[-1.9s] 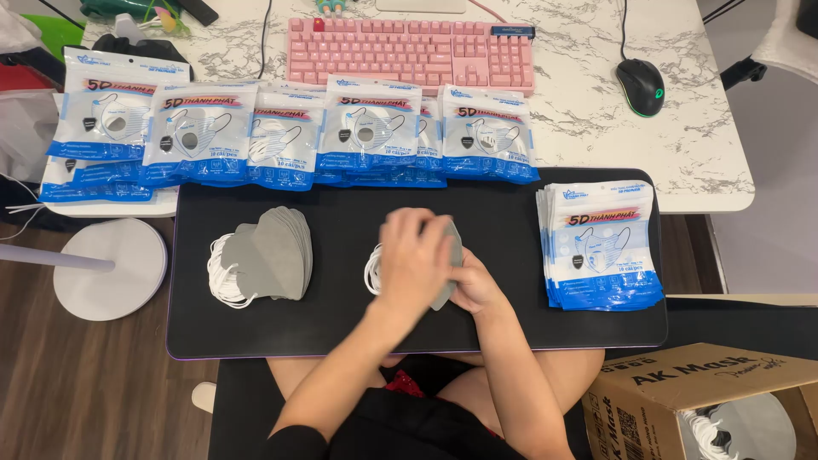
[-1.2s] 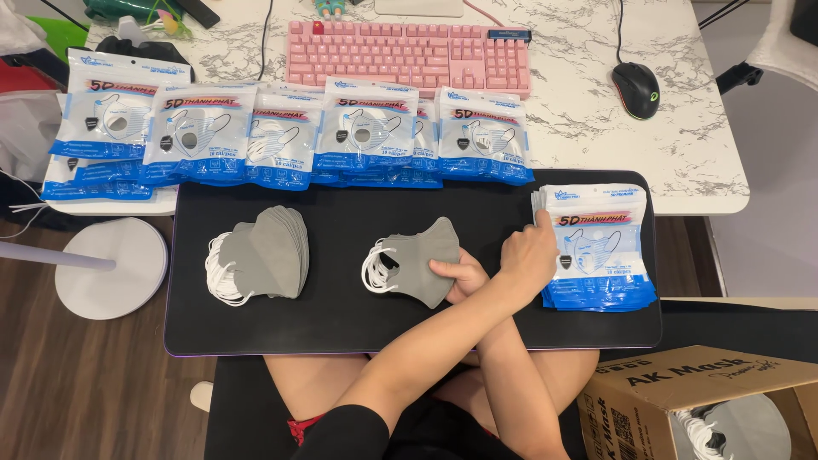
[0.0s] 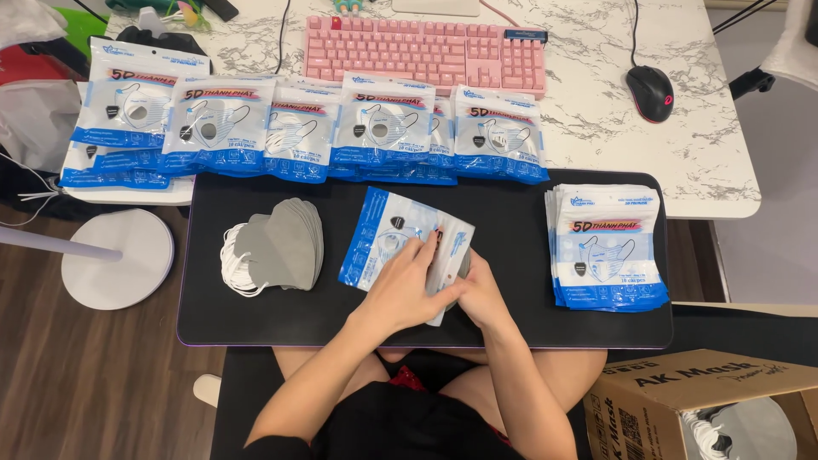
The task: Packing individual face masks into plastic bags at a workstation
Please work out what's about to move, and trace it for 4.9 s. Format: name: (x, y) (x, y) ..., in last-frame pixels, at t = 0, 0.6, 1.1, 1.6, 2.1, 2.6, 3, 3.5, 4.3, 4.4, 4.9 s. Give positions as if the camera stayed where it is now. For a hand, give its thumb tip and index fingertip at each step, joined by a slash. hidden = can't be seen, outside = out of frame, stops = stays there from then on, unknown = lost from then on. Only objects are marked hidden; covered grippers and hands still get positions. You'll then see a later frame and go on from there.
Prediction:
blue and white plastic mask bag: (403, 245) (394, 247) (377, 238) (383, 245) (405, 236) (403, 244) (422, 238) (436, 255) (425, 263) (419, 268) (430, 277)
bunch of grey face masks: (442, 300) (453, 266) (458, 267) (457, 271) (460, 274) (452, 304) (462, 291) hidden hidden hidden hidden
left hand: (465, 290)/(434, 234) (433, 271)/(428, 227) (403, 266)/(423, 266) (423, 278)/(437, 258) (433, 279)/(438, 241) (444, 285)/(451, 256) (441, 303)/(450, 276) (452, 323)/(464, 302) (449, 321)/(463, 304) (449, 317)/(458, 304) (412, 296)/(429, 279)
right hand: (425, 266)/(432, 251) (437, 264)/(433, 253) (464, 266)/(456, 260) (438, 278)/(450, 251) (431, 272)/(444, 268) (429, 285)/(442, 287) (443, 269)/(455, 279) (440, 279)/(449, 263) (433, 289)/(439, 266) (432, 288)/(439, 265) (434, 289)/(450, 268)

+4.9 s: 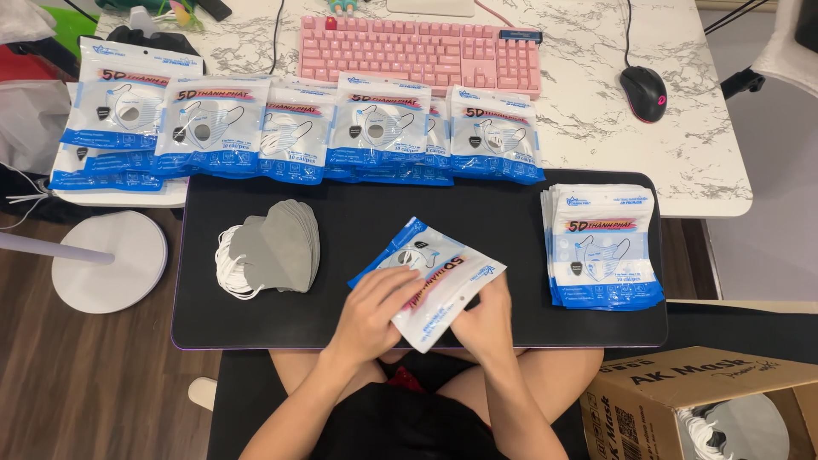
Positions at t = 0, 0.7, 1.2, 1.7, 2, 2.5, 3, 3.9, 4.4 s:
blue and white plastic mask bag: (429, 280) (422, 292) (419, 292) (420, 302) (418, 307) (415, 311) (414, 313) (436, 273) (306, 131)
left hand: (411, 299)/(427, 281) (372, 282)/(375, 271) (372, 286)/(376, 288) (380, 282)/(387, 290) (388, 286)/(397, 294) (392, 290)/(402, 296) (406, 293)/(414, 301) (420, 299)/(413, 279) (323, 190)/(315, 142)
right hand: (432, 291)/(448, 270) (469, 282)/(478, 267) (468, 285)/(473, 290) (457, 286)/(459, 294) (447, 289)/(450, 295) (432, 296)/(434, 298) (415, 298)/(416, 301) (499, 256)/(506, 232) (474, 252)/(479, 236)

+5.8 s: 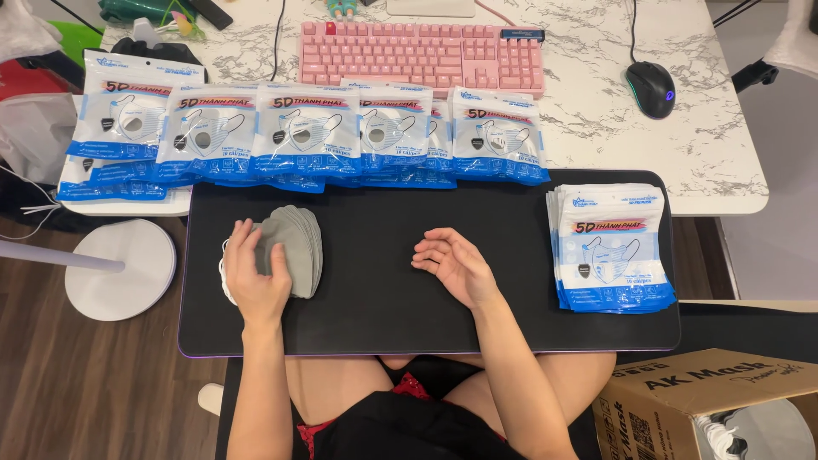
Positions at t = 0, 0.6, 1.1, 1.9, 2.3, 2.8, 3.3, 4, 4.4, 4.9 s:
bunch of grey face masks: (284, 249) (352, 281) (429, 260) (427, 257) (432, 254) (437, 245) (439, 246) (433, 250) (434, 248) (440, 251)
grey face mask: hidden hidden (285, 248) (285, 248) (285, 248) (285, 248) (285, 248) (291, 250) (337, 257) (439, 245)
left hand: (279, 241)/(262, 232) (330, 269)/(319, 262) (423, 237)/(420, 223) (415, 232)/(411, 217) (431, 228)/(423, 226) (272, 229)/(268, 215) (284, 232)/(272, 216) (271, 231)/(266, 241) (314, 249)/(309, 239) (431, 224)/(427, 214)
right hand: (456, 243)/(427, 235) (473, 236)/(422, 234) (433, 254)/(418, 238) (430, 256)/(411, 237) (437, 244)/(420, 225) (446, 229)/(420, 212) (462, 220)/(421, 210) (445, 230)/(419, 220) (450, 231)/(418, 218) (456, 240)/(431, 225)

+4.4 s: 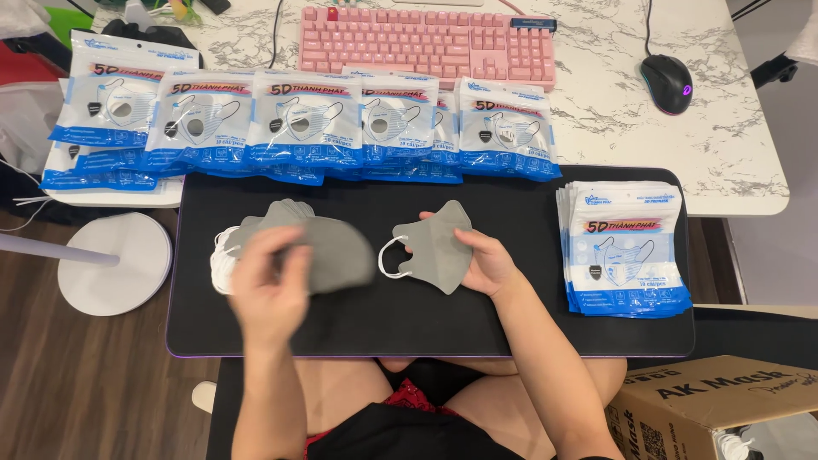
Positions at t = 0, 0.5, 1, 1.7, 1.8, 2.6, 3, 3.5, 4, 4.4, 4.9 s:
grey face mask: (327, 256) (440, 245) hidden hidden hidden hidden hidden hidden hidden hidden hidden
grey face mask: hidden (276, 243) (276, 243) (276, 243) (276, 243) (276, 243) (286, 240) (286, 245) (445, 248) hidden hidden
left hand: (305, 246)/(299, 235) (432, 222)/(429, 211) (435, 224)/(434, 214) (339, 234)/(333, 213) (291, 228)/(290, 211) (272, 232)/(262, 213) (268, 228)/(264, 236) (245, 246)/(232, 248) (430, 229)/(431, 214) (435, 226)/(434, 215) (409, 224)/(407, 206)
right hand: (452, 230)/(419, 215) (459, 239)/(432, 224) (444, 248)/(431, 227) (440, 246)/(422, 217) (441, 247)/(422, 220) (441, 246)/(422, 218) (441, 247)/(422, 219) (441, 246)/(421, 218) (451, 239)/(434, 230) (450, 241)/(430, 227) (444, 243)/(429, 216)

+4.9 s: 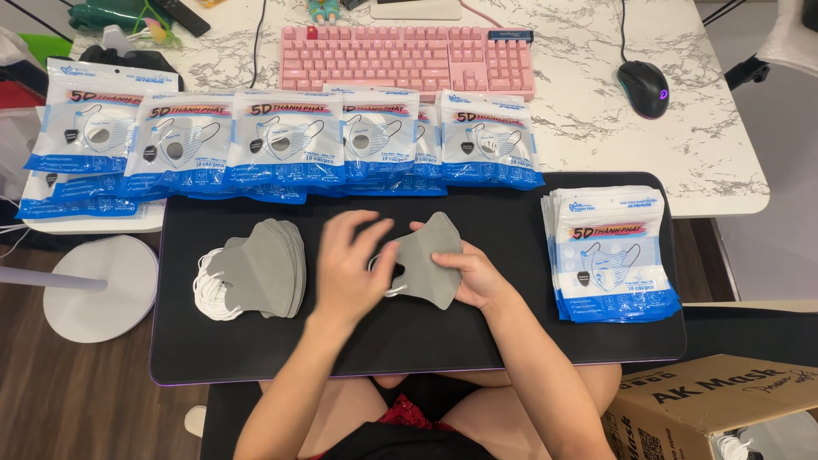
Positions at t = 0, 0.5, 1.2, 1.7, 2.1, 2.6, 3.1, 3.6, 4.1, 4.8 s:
grey face mask: (261, 268) (261, 268) (261, 268) (261, 268) (270, 263) (358, 261) (440, 256) hidden hidden hidden
left hand: (393, 240)/(389, 223) (254, 239)/(250, 224) (259, 243)/(250, 229) (260, 244)/(254, 242) (241, 242)/(241, 251) (333, 258)/(321, 227) (426, 240)/(427, 227) (427, 238)/(429, 228) (407, 243)/(404, 218) (261, 246)/(264, 226)
right hand: (431, 257)/(414, 230) (444, 252)/(425, 221) (441, 252)/(424, 222) (440, 251)/(424, 225) (440, 251)/(423, 225) (442, 249)/(425, 225) (462, 216)/(431, 221) (439, 251)/(425, 231) stops

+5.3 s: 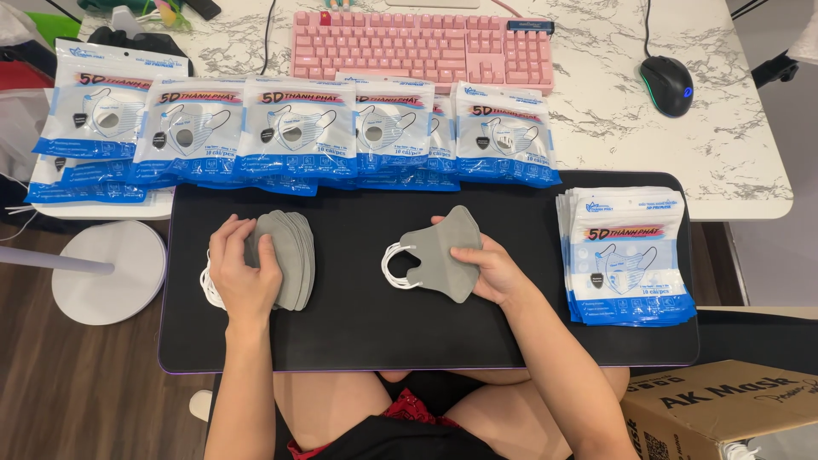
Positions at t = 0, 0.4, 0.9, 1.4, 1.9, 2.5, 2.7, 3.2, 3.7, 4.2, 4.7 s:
grey face mask: (280, 259) (283, 260) (289, 264) (453, 260) hidden hidden hidden hidden hidden hidden hidden
grey face mask: hidden hidden hidden (277, 263) (277, 263) (277, 263) (277, 263) (277, 263) (277, 263) (284, 260) (348, 271)
left hand: (262, 234)/(254, 225) (260, 234)/(257, 236) (258, 237)/(253, 222) (445, 232)/(444, 222) (446, 229)/(444, 217) (355, 240)/(349, 222) (284, 232)/(274, 221) (265, 237)/(274, 226) (268, 239)/(261, 222) (267, 239)/(262, 235) (311, 247)/(297, 232)
right hand: (450, 252)/(435, 221) (450, 252)/(436, 220) (451, 251)/(435, 221) (460, 245)/(445, 232) (452, 250)/(439, 231) (450, 253)/(435, 225) (451, 251)/(436, 223) (456, 250)/(437, 220) stops

